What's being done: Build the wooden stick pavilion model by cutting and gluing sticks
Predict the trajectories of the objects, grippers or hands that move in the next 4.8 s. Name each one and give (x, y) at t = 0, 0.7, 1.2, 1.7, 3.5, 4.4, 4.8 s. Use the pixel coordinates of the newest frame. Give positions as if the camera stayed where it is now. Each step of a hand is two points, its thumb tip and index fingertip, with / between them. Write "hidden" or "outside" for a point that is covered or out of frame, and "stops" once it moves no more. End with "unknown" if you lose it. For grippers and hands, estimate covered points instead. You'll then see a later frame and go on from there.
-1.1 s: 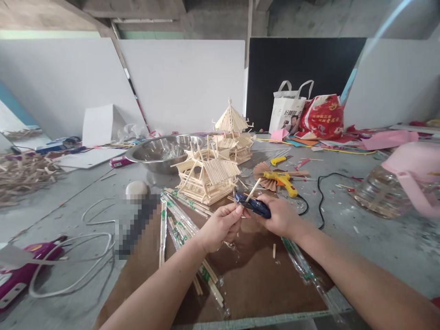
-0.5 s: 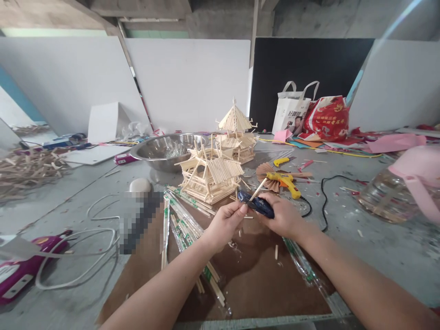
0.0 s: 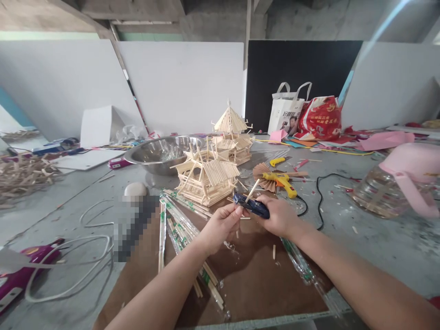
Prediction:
dark blue cutting pliers: (260, 209) (266, 208) (270, 215) (272, 219) (268, 226) stops
thin wooden stick: (251, 192) (245, 197) (240, 207) (239, 208) hidden (224, 190) (219, 189)
left hand: (241, 208)/(245, 217) (239, 215)/(241, 219) (234, 218)/(240, 224) (234, 218)/(240, 222) (230, 213)/(231, 214) (227, 202)/(226, 213) (213, 187)/(215, 196)
right hand: (255, 215)/(253, 206) (253, 199)/(261, 214) (247, 194)/(262, 216) (250, 195)/(264, 218) (242, 160)/(245, 164) (226, 190)/(224, 181) (229, 188)/(229, 189)

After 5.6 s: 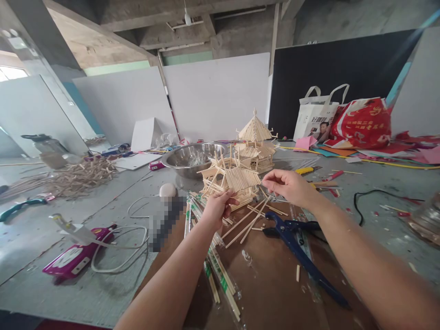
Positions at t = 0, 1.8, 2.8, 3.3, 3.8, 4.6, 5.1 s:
thin wooden stick: (229, 182) (229, 181) (229, 185) (229, 187) (231, 187) (231, 187) (240, 195)
left hand: (234, 189)/(237, 195) (233, 190)/(235, 195) (235, 195)/(237, 204) (235, 195)/(237, 204) (236, 196)/(238, 204) (235, 196)/(238, 204) (245, 202)/(245, 214)

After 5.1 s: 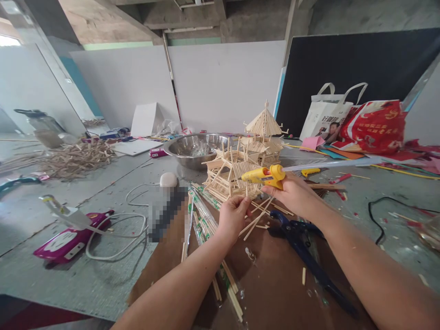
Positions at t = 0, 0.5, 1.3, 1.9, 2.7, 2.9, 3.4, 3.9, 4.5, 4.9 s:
yellow hot glue gun: (269, 176) (262, 181) (271, 173) (274, 169) (267, 172) (266, 172) stops
thin wooden stick: (247, 190) (246, 191) (243, 184) (234, 176) stops
left hand: (252, 198)/(251, 210) (251, 198)/(250, 210) (247, 196)/(247, 210) (240, 188)/(241, 197) (239, 183)/(241, 191) stops

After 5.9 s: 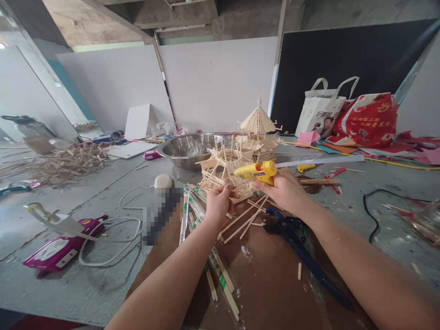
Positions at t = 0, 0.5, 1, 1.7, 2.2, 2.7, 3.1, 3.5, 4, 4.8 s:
yellow hot glue gun: (261, 171) (260, 172) (261, 173) (257, 172) (259, 171) (261, 170) (277, 160) (296, 151) (296, 150) (302, 147)
left hand: (232, 182)/(236, 188) (232, 182)/(236, 189) (232, 182)/(236, 189) (232, 186)/(237, 189) (234, 190)/(238, 189) (236, 189)/(240, 191) (238, 196)/(243, 196) (232, 197)/(232, 192) (226, 198)/(228, 193) (248, 220)/(245, 222)
right hand: (255, 182)/(256, 178) (255, 182)/(256, 178) (256, 186)/(260, 184) (252, 184)/(253, 180) (254, 182)/(255, 178) (256, 182)/(258, 178) (270, 172)/(274, 174) (286, 161)/(283, 168) (286, 158)/(285, 167) (292, 154)/(290, 158)

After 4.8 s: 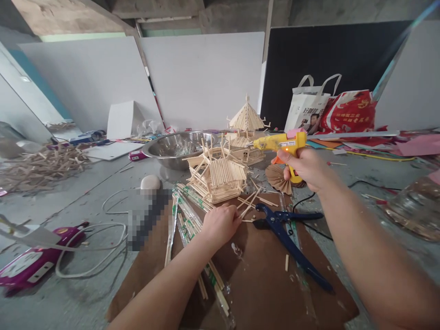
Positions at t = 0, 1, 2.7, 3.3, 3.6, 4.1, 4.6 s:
yellow hot glue gun: (285, 145) (297, 180) (298, 186) stops
thin wooden stick: hidden (243, 204) (209, 181) stops
left hand: (238, 219)/(235, 221) (234, 213)/(235, 216) (213, 191)/(217, 195) (213, 191)/(218, 192) (211, 190)/(218, 193) (215, 189)/(215, 194) (215, 189)/(219, 194)
right hand: (277, 152)/(276, 156) (299, 181)/(301, 182) (271, 207)/(271, 206) (272, 209)/(270, 210) stops

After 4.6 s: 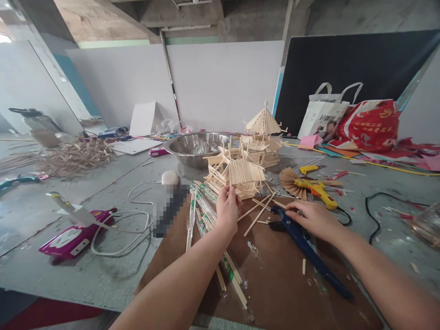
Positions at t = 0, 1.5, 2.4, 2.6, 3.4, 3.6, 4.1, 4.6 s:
dark blue cutting pliers: (297, 234) (297, 234) (298, 233) (298, 233) (296, 212) (296, 210) (297, 206) (289, 210)
thin wooden stick: (230, 176) (230, 176) (230, 175) (230, 175) (231, 176) (231, 176) (257, 182) (277, 195)
left hand: (235, 185)/(237, 190) (236, 186)/(239, 189) (236, 186)/(239, 189) (236, 186)/(239, 189) (236, 185)/(239, 189) (236, 186)/(239, 189) (257, 195)/(260, 198) (273, 207)/(270, 219)
right hand: (289, 211)/(285, 211) (294, 217)/(294, 204) (300, 244)/(294, 213) (300, 247)/(294, 214) (298, 221)/(286, 197) (300, 216)/(290, 193) (299, 214)/(288, 195) (296, 220)/(282, 202)

